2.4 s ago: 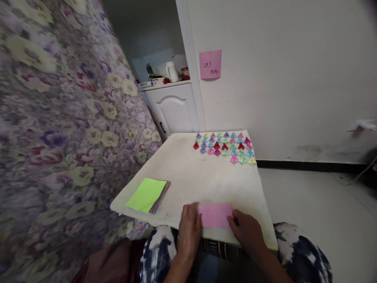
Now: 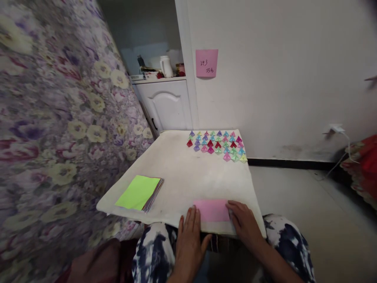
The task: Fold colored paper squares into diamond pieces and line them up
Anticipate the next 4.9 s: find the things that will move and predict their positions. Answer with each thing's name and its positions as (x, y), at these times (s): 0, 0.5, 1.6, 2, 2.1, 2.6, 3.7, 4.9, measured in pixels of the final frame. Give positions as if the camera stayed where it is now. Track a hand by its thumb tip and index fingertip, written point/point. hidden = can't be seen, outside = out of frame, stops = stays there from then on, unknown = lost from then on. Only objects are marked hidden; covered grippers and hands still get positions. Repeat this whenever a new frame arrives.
pink paper sheet: (211, 211) (211, 211) (207, 227) (198, 219) (197, 211) (201, 175) (207, 167) (200, 172)
left hand: (207, 233)/(202, 211) (211, 233)/(214, 217) (212, 230)/(212, 238) (207, 222)/(206, 223) (205, 215)/(204, 216) (208, 177)/(210, 180) (209, 178)/(203, 176) (205, 176)/(201, 183)
right hand: (234, 214)/(226, 205) (224, 203)/(224, 194) (223, 220)/(221, 218) (226, 212)/(219, 200) (224, 216)/(215, 200) (214, 180)/(211, 181) (216, 170)/(219, 172) (212, 174)/(217, 176)

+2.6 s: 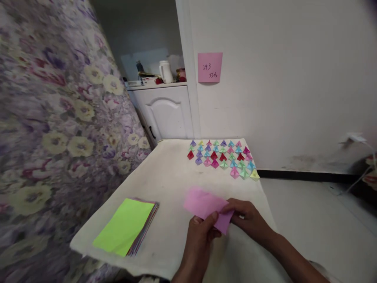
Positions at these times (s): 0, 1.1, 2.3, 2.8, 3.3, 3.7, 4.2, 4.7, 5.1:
pink paper sheet: (208, 208) (214, 190) (207, 198) (206, 198) (210, 203) (212, 216) (210, 218) (211, 218) (208, 217)
left hand: (218, 211)/(221, 215) (218, 207)/(210, 203) (213, 205)/(208, 214) (211, 204)/(206, 213) (214, 207)/(208, 208) (212, 223)/(207, 211) (227, 244)/(222, 222) (235, 249)/(222, 225) (228, 250)/(225, 225)
right hand: (227, 216)/(222, 216) (226, 196)/(231, 200) (222, 202)/(229, 205) (223, 202)/(226, 200) (225, 211)/(223, 202) (231, 224)/(225, 213) (231, 222)/(228, 212) (236, 225)/(233, 211) (228, 244)/(219, 222)

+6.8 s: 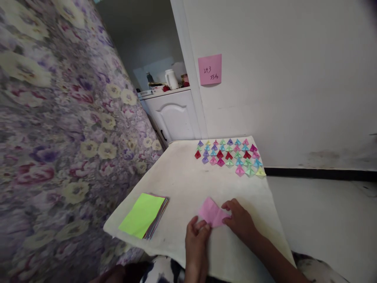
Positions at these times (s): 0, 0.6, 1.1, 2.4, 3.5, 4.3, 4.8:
pink paper sheet: (213, 213) (220, 218) (218, 218) (215, 211) (222, 215) (222, 225) (216, 220)
left hand: (208, 222)/(199, 216) (219, 226)/(217, 218) (217, 219)/(214, 223) (220, 227)/(221, 229) (224, 223)/(217, 209) (228, 234)/(225, 223) (221, 225)/(220, 224)
right hand: (229, 219)/(224, 210) (224, 223)/(220, 215) (221, 225)/(220, 221) (228, 223)/(230, 221) (227, 220)/(228, 218) (226, 225)/(229, 229) (224, 226)/(226, 227)

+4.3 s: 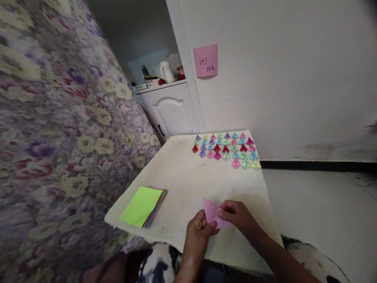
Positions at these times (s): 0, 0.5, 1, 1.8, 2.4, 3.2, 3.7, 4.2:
pink paper sheet: (215, 214) (210, 210) (209, 209) (210, 213) (222, 216) (217, 212) (207, 183) (202, 183)
left hand: (220, 221)/(218, 213) (214, 214)/(214, 213) (213, 213)/(213, 213) (217, 216)/(216, 217) (226, 226)/(225, 235) (225, 218)/(225, 217) (212, 186)/(214, 185) (205, 186)/(205, 181)
right hand: (219, 214)/(222, 218) (217, 215)/(219, 216) (222, 207)/(226, 213) (222, 208)/(220, 208) (223, 214)/(229, 219) (221, 213)/(227, 217) (215, 183)/(210, 181) (218, 183)/(213, 178)

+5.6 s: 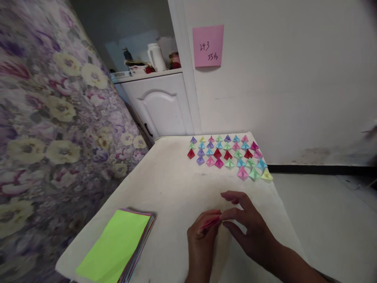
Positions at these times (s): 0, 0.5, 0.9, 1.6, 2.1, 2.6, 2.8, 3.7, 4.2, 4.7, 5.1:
pink paper sheet: (210, 223) (211, 223) (214, 220) (216, 217) (215, 230) (223, 251) (222, 255) (211, 266) (213, 279) (213, 275) (211, 273)
left hand: (220, 220)/(222, 218) (220, 220)/(223, 219) (220, 220)/(222, 215) (221, 223)/(223, 213) (220, 236)/(222, 223) (225, 276)/(229, 258) (222, 274)/(228, 268) (197, 274)/(205, 272) (206, 265)/(212, 267) (203, 267)/(213, 270) (198, 272)/(209, 271)
right hand: (231, 221)/(222, 220) (230, 221)/(222, 223) (230, 221)/(222, 218) (228, 218)/(220, 220) (228, 228)/(219, 230) (225, 257)/(223, 265) (223, 268)/(221, 273) (222, 263)/(223, 272) (216, 274)/(216, 279) (224, 274)/outside (220, 264)/(215, 276)

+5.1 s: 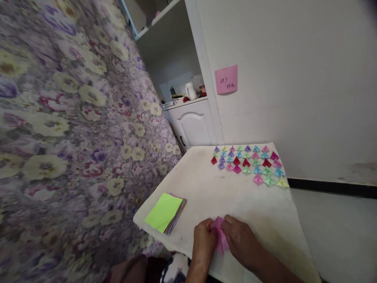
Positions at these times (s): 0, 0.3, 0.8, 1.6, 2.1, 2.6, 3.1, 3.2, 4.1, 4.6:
pink paper sheet: (220, 234) (219, 235) (214, 224) (224, 221) (227, 219) (234, 202) (233, 197) (232, 198) (226, 198) (227, 200)
left hand: (211, 233)/(219, 234) (211, 234)/(220, 229) (214, 226)/(216, 224) (224, 220)/(224, 227) (217, 211)/(218, 224) (238, 211)/(234, 218) (237, 204)/(238, 206) (236, 204)/(238, 206) (229, 201)/(229, 199) (230, 204)/(230, 200)
right hand: (226, 229)/(222, 237) (226, 231)/(219, 235) (231, 236)/(219, 231) (224, 221)/(223, 219) (227, 214)/(228, 218) (235, 199)/(238, 204) (236, 197)/(239, 200) (234, 199)/(237, 202) (236, 200)/(235, 193) (235, 201)/(232, 198)

